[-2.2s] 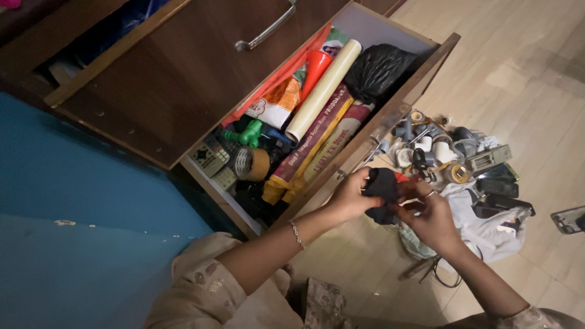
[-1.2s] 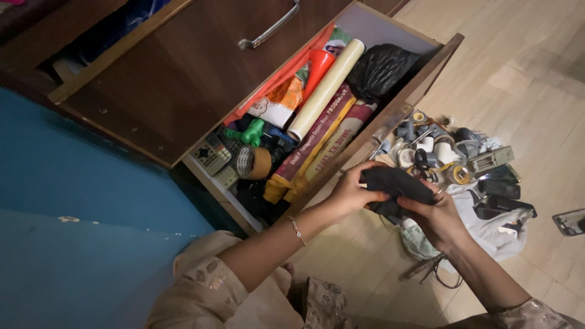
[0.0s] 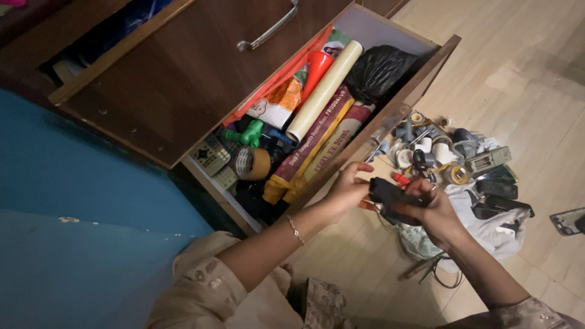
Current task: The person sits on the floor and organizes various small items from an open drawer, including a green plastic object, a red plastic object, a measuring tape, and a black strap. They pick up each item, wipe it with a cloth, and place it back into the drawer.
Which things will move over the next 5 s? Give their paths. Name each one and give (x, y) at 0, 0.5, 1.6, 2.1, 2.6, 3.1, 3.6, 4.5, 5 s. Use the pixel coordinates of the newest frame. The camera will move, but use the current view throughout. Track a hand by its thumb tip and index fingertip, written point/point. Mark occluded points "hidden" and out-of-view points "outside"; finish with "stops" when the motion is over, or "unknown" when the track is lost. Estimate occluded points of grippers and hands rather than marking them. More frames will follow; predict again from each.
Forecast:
black cloth: (391, 199) (388, 200) (385, 205) (390, 211) (380, 213) (440, 194) (483, 211) (431, 161) (439, 163)
black cable: (421, 164) (421, 164) (421, 164) (421, 164) (421, 164) (421, 164) (421, 164) (421, 164) (433, 168)
left hand: (370, 190)/(373, 170) (379, 195)/(370, 170) (381, 203)/(379, 197) (381, 203)/(382, 190) (375, 205)/(380, 191) (364, 178)/(369, 162) (354, 180)/(361, 152) (349, 176)/(359, 153) (348, 176)/(360, 154)
right hand: (398, 211)/(409, 198) (390, 211)/(397, 188) (375, 221)/(390, 205) (388, 209)/(391, 193) (398, 230)/(376, 212) (441, 211)/(438, 205) (484, 220)/(482, 219) (429, 172)/(434, 172) (433, 172)/(443, 177)

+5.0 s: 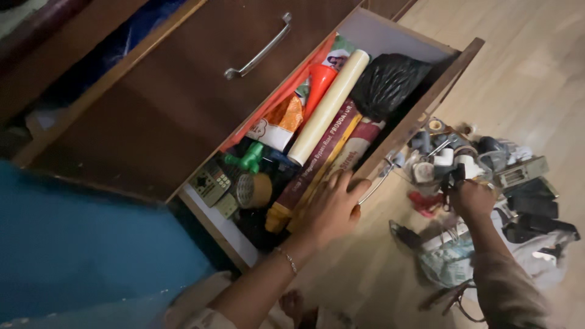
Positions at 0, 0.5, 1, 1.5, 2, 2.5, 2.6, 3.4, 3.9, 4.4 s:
black cloth: (456, 177) (525, 173) (478, 226) (462, 218) (456, 210) (485, 200) (490, 201) (489, 210) (457, 194) (417, 235)
black cable: (449, 186) (488, 192) (439, 272) (421, 249) (414, 244) (421, 236) (423, 237) (408, 207) (409, 221) (399, 255)
left hand: (354, 208)/(367, 184) (357, 207)/(368, 183) (413, 245)/(403, 210) (406, 243)/(402, 238) (410, 246)/(419, 233) (408, 230)/(392, 229) (405, 227)/(396, 220) (382, 184)/(377, 186) (396, 203)/(387, 201) (395, 234)/(409, 204)
right hand: (450, 187)/(461, 192) (503, 181)/(513, 178) (469, 243)/(468, 242) (464, 226)/(459, 228) (464, 209)/(455, 205) (489, 199)/(483, 196) (494, 200)/(488, 198) (474, 217)/(483, 210) (462, 214)/(449, 204) (411, 252)/(406, 248)

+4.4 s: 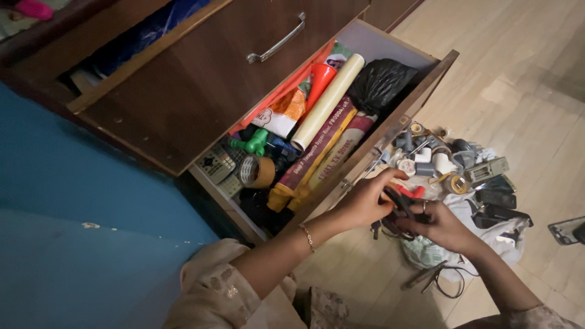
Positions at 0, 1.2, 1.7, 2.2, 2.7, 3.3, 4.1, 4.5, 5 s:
black cloth: (408, 210) (470, 172) (510, 168) (569, 171) (478, 188) (414, 194) (426, 191) (445, 182) (497, 172)
black cable: (397, 212) (429, 192) (428, 190) (461, 172) (413, 184) (378, 206) (399, 193) (404, 203) (432, 188)
left hand: (390, 204)/(403, 177) (396, 190)/(395, 185) (384, 224)/(373, 220) (388, 203)/(375, 197) (394, 179)/(401, 176) (399, 193)/(399, 192) (398, 209)/(392, 188) (399, 200)/(398, 205) (389, 213)/(393, 197)
right hand: (402, 225)/(398, 223) (475, 169)/(467, 169) (513, 163)/(506, 168) outside/(579, 156) (474, 175)/(474, 194) (407, 211)/(404, 209) (433, 199)/(424, 202) (442, 192)/(437, 195) (492, 172)/(487, 178)

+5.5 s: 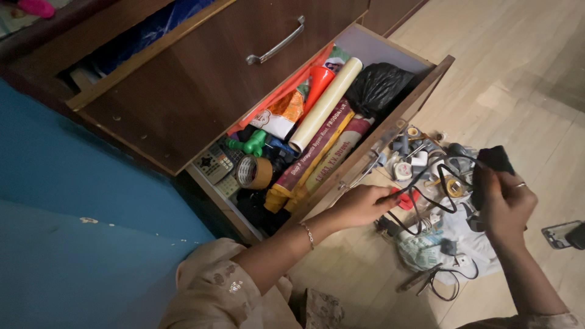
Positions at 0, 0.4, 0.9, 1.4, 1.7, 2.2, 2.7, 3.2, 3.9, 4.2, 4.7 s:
black cloth: (491, 174) (428, 186) (396, 205) (392, 216) (405, 199) (407, 200) (412, 203) (396, 218) (398, 196) (404, 192) (403, 197)
black cable: (428, 189) (395, 186) (381, 197) (368, 218) (374, 223) (377, 218) (386, 197) (375, 229) (372, 227) (375, 232) (401, 222)
left hand: (395, 202)/(394, 199) (384, 181)/(392, 186) (386, 187)/(389, 185) (385, 188)/(391, 184) (386, 209)/(392, 194) (389, 199)/(389, 188) (389, 185)/(388, 185) (392, 198)/(392, 196) (385, 197)/(389, 208) (385, 232)/(385, 236) (399, 223)/(411, 214)
right hand: (489, 173)/(483, 178) (427, 196)/(426, 198) (387, 230)/(390, 222) (388, 231)/(387, 221) (399, 218)/(400, 212) (409, 208)/(406, 210) (419, 194)/(417, 212) (396, 224)/(397, 221) (407, 221)/(398, 209) (409, 217)/(405, 206) (404, 222)/(399, 204)

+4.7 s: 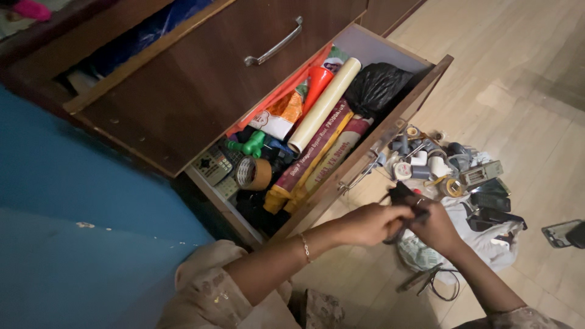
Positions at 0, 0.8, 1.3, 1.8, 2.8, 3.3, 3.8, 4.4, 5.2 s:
black cloth: (404, 198) (397, 225) (404, 209) (397, 217) (401, 210) (426, 191) (426, 186) (408, 208) (388, 225)
black cable: (402, 224) (388, 223) (394, 220) (382, 206) (385, 213) (394, 212) (397, 222) (387, 225) (383, 207)
left hand: (400, 226)/(412, 217) (386, 210)/(387, 199) (409, 221)/(408, 195) (396, 185)/(395, 174) (396, 190)/(398, 193) (384, 224)/(381, 198) (386, 227)/(379, 214) (394, 234)/(388, 213) (403, 211)/(395, 208)
right hand: (405, 224)/(400, 206) (384, 232)/(383, 233) (391, 233)/(399, 225) (386, 226)/(386, 213) (398, 225)/(396, 214) (409, 209)/(416, 198) (414, 202)/(419, 194) (411, 211)/(404, 207) (387, 235)/(388, 227)

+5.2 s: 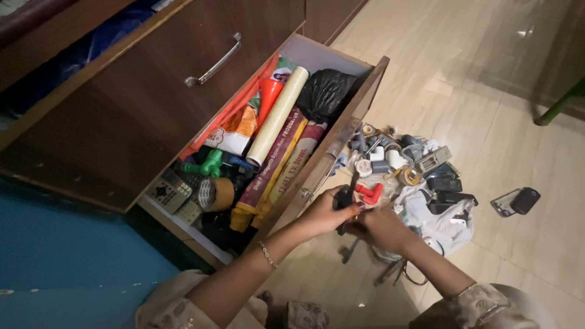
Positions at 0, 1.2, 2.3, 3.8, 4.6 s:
black cloth: (352, 222) (380, 191) (358, 206) (364, 218) (369, 202)
black cable: (345, 206) (347, 198) (343, 181) (348, 195) (350, 203)
left hand: (362, 207)/(355, 205) (346, 207)/(335, 199) (348, 192)/(343, 186) (360, 211)/(356, 211) (343, 221)/(332, 205)
right hand: (352, 233)/(353, 224) (390, 183)/(383, 177) (358, 215)/(357, 211) (355, 225)/(350, 214) (363, 213)/(365, 190)

